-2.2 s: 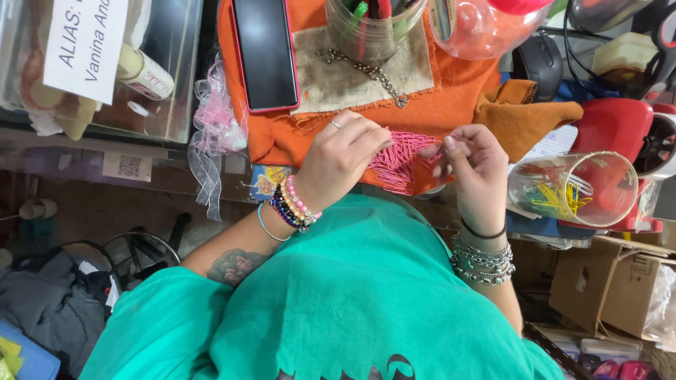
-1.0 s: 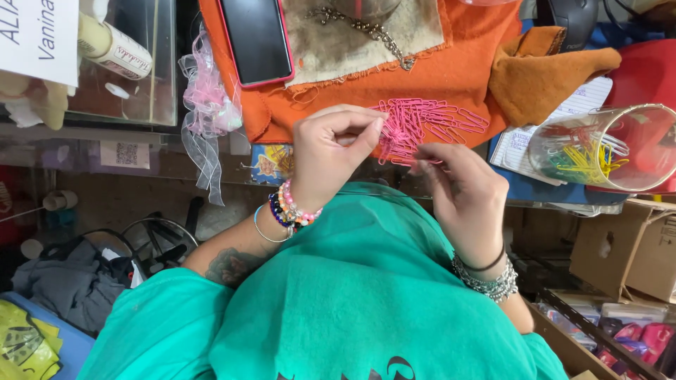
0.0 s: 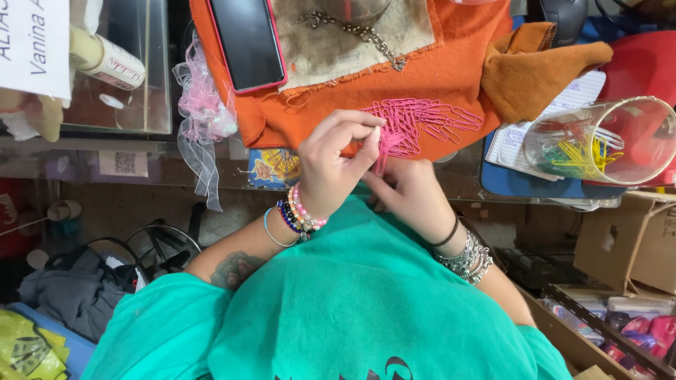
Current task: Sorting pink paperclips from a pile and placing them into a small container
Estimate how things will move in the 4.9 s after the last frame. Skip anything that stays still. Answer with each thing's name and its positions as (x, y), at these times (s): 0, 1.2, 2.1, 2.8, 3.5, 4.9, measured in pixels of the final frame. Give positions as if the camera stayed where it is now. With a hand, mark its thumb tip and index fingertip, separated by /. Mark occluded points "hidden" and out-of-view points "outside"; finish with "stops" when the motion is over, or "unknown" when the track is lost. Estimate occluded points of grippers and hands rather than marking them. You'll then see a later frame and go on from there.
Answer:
bunch of pink paperclips: (388, 145) (376, 137) (332, 107) (370, 127) (384, 143) (383, 136)
single pink paperclip: (380, 167) (381, 147) hidden hidden hidden hidden
single pink paperclip: hidden hidden (366, 138) (392, 132) hidden hidden
left hand: (380, 128)/(377, 139) (373, 124)/(374, 131) (324, 101)/(329, 107) (361, 120)/(359, 125) (375, 136)/(376, 140) (370, 132)/(373, 135)
right hand: (366, 175)/(376, 189) (395, 148)/(399, 145) (370, 142)/(375, 134) (399, 133)/(410, 132) (413, 147)/(419, 119) (419, 141)/(421, 142)

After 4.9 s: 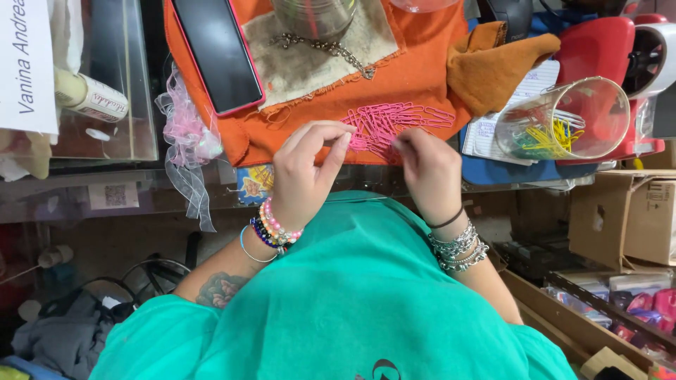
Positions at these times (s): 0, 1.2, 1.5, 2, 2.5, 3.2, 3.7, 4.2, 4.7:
bunch of pink paperclips: (359, 138) (386, 144) (383, 143) (380, 158) (384, 152) (342, 139) (363, 138) (376, 138) (379, 145)
single pink paperclip: (394, 147) (387, 152) (384, 161) (398, 166) (381, 159) hidden hidden hidden hidden
left hand: (347, 136)/(350, 138) (378, 139)/(380, 136) (375, 136)/(378, 133) (374, 145)/(380, 138) (376, 146)/(380, 145) (330, 126)/(330, 125) (354, 132)/(352, 130) (371, 138)/(370, 140) (376, 150)/(369, 165)
right hand: (398, 141)/(400, 142) (389, 156)/(387, 152) (390, 161)/(383, 158) (390, 159)/(395, 166) (384, 170)/(385, 178) (383, 153)/(392, 150) (393, 141)/(394, 141) (381, 152)/(382, 148) (380, 158)/(383, 142)

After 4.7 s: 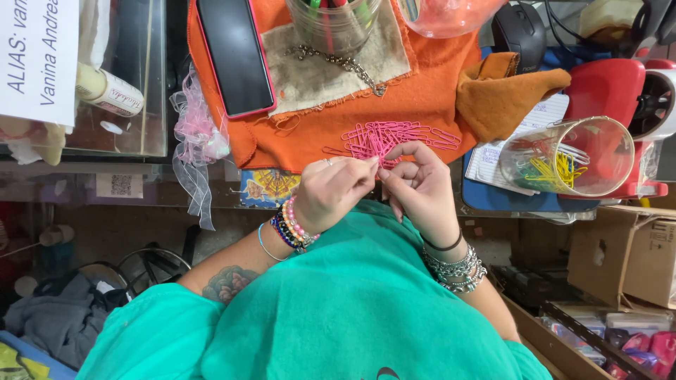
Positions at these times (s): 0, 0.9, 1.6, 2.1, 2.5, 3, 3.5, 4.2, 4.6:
bunch of pink paperclips: (382, 161) (382, 177) (364, 160) (361, 160) (376, 163) (395, 170) (391, 162) (391, 157) (421, 159)
single pink paperclip: (382, 168) (383, 189) hidden hidden hidden hidden hidden hidden hidden
left hand: (379, 166)/(370, 180) (375, 160)/(363, 171) (356, 144)/(346, 158) (344, 142)/(328, 132) (366, 153)/(349, 148) (388, 161)/(374, 154) (385, 153)/(375, 155) (387, 148)/(377, 159) (417, 164)/(410, 178)
right hand: (382, 174)/(387, 158) (393, 188)/(383, 192) (377, 200)/(383, 204) (397, 176)/(405, 177) (411, 174)/(412, 169) (402, 177)/(400, 190) (402, 170)/(403, 190) (395, 183)/(396, 178) (411, 179)/(405, 181)

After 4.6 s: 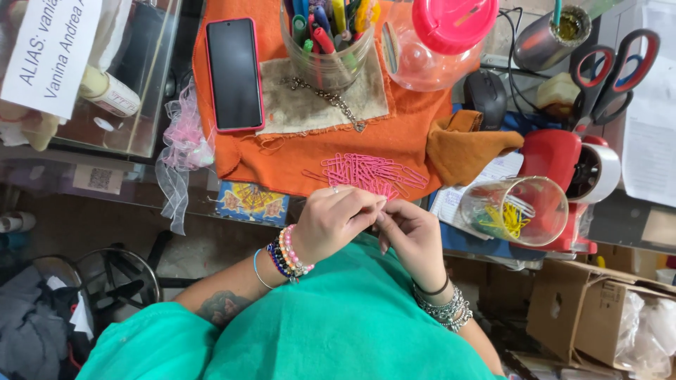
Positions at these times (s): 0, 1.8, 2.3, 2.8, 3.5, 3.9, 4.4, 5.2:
bunch of pink paperclips: (386, 196) (327, 219) (312, 195) (321, 191) (307, 188) (299, 173) (288, 159) (323, 174)
clear plastic jar with pink lid: (438, 42) (438, 42) (438, 42) (438, 42) (434, 29) (436, 1) (415, 27) hidden
left hand: (382, 201)/(374, 212) (325, 200)/(307, 217) (305, 179)/(288, 199) (313, 179)/(301, 189) (303, 172)/(290, 185) (295, 155)/(283, 168) (284, 144)/(277, 149) (318, 160)/(308, 164)

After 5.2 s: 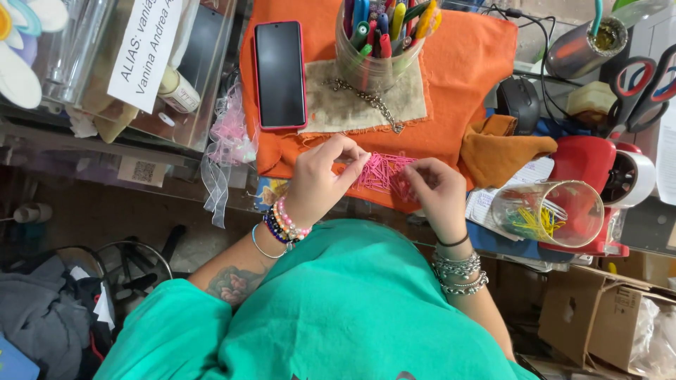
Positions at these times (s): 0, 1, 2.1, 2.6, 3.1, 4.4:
bunch of pink paperclips: (371, 169) (384, 173) (393, 168) (365, 170) (390, 179) (410, 169)
single pink paperclip: hidden hidden hidden (407, 194) (420, 188) hidden
left hand: (366, 155)/(357, 159) (382, 156)/(374, 153) (391, 152)/(373, 161) (363, 153)/(351, 163) (385, 166)/(373, 174) (401, 157)/(380, 171)
right hand: (408, 168)/(408, 169) (394, 175)/(392, 175) (407, 195)/(413, 185) (402, 203)/(412, 195) (422, 189)/(429, 175) (410, 194)/(424, 186)

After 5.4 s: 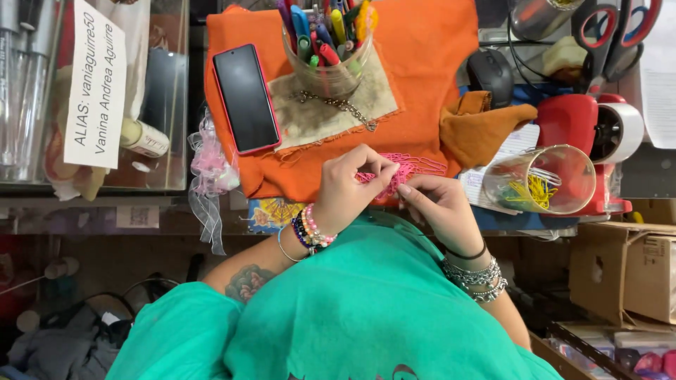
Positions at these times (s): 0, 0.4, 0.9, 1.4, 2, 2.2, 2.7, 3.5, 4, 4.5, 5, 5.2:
bunch of pink paperclips: (394, 179) (393, 184) (312, 153) (274, 143) (272, 141) (273, 139) (308, 159) (361, 186) (367, 192) (372, 190) (391, 207) (393, 209)
single pink paperclip: hidden hidden hidden hidden hidden hidden hidden (394, 190) (402, 185) (408, 191) (403, 210) (400, 210)
left hand: (392, 165)/(377, 178) (388, 174)/(373, 190) (293, 127)/(286, 133) (247, 107)/(237, 114) (245, 106)/(236, 116) (245, 106)/(236, 115) (287, 130)/(274, 133) (357, 169)/(355, 170) (365, 177)/(360, 176) (366, 175)/(362, 172) (392, 187)/(391, 184) (393, 190)/(395, 190)
right hand: (402, 187)/(399, 199) (392, 194)/(395, 213) (379, 209)/(374, 212) (386, 215)/(387, 223) (390, 202)/(395, 207) (400, 189)/(410, 194) (394, 194)/(406, 194) (398, 192)/(406, 193) (402, 189)/(412, 183) (403, 195)/(407, 186) (401, 207)/(402, 214) (402, 214)/(400, 222)

